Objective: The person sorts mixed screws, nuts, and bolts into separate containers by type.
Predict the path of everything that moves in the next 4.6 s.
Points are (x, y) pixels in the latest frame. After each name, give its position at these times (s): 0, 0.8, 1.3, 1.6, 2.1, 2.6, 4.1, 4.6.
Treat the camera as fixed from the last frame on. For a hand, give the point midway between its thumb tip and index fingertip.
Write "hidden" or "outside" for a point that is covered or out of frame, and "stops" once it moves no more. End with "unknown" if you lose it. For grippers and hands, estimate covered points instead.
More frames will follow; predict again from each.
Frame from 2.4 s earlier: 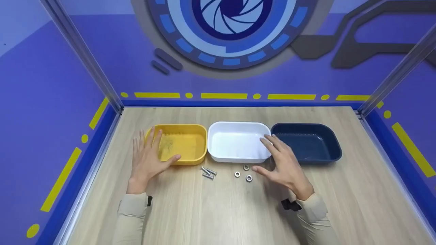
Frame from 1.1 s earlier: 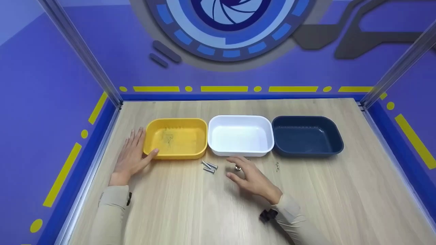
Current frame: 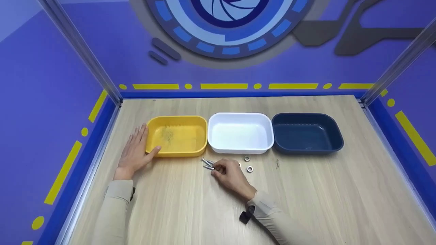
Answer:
silver bolt: (208, 167) (209, 168) (208, 166) (205, 160) (197, 152) (191, 143) (182, 128) (186, 132)
right hand: (215, 173) (213, 172) (213, 170) (210, 166) (202, 157) (197, 149) (187, 134) (189, 131)

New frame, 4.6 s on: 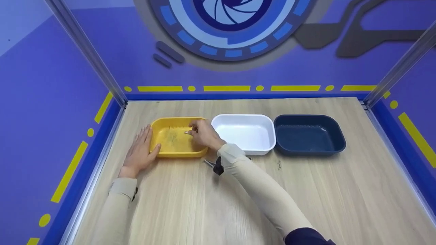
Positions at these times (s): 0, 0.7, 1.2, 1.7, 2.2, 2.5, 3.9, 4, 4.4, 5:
right hand: (192, 132) (194, 134) (199, 138) (205, 143) (211, 149) (213, 155) (219, 168) stops

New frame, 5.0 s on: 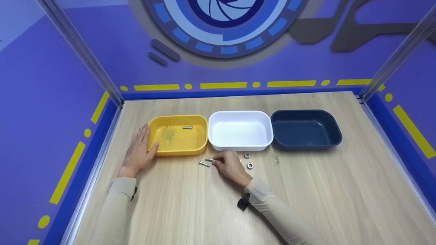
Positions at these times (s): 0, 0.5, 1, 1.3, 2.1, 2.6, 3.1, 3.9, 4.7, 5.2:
silver bolt: (211, 160) (209, 159) (199, 153) (194, 148) (185, 133) (181, 127) (183, 131) stops
right hand: (215, 163) (215, 163) (205, 157) (201, 151) (192, 136) (187, 130) (188, 125) (194, 129) (201, 141) (203, 150)

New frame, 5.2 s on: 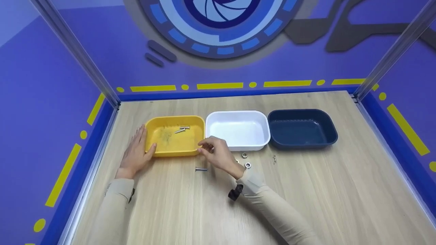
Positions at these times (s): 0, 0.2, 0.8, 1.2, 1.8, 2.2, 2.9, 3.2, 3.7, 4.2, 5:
silver bolt: (201, 169) (201, 169) (201, 169) (201, 169) (201, 169) (200, 169) (199, 168) (197, 165) (192, 159) (185, 154) (177, 142)
right hand: (201, 151) (202, 154) (205, 163) (205, 170) (204, 172) (204, 172) (202, 171) (201, 168) (194, 162) (189, 157) (183, 145)

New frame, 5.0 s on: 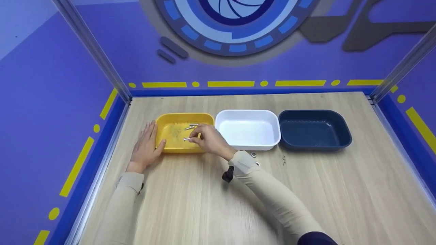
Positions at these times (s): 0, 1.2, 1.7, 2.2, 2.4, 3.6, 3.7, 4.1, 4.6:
silver bolt: (189, 140) (188, 123) (203, 140) stops
left hand: (164, 134) (164, 134) (164, 134) (164, 134) (164, 134) (164, 134) (164, 134) (165, 135) (174, 131)
right hand: (192, 142) (191, 127) (192, 125) (195, 124) (197, 124) (216, 125) (219, 124) (231, 125) (244, 132)

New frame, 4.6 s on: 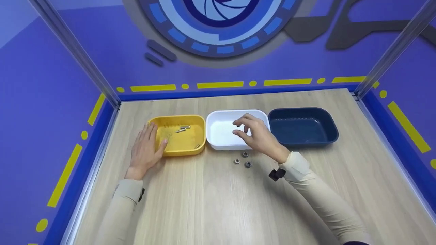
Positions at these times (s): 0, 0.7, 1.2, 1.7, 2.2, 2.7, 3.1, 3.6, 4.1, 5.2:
silver hex nut: (247, 165) (247, 165) (247, 165) (247, 165) (247, 165) (247, 165) (248, 164) (247, 163) (247, 160) (237, 142)
left hand: (165, 135) (187, 133) (200, 133) (210, 133) (215, 133) (216, 132) unknown
right hand: (234, 132) (251, 140) (254, 148) (254, 155) (252, 163) (251, 167) (250, 167) (248, 166) (247, 164) (238, 146)

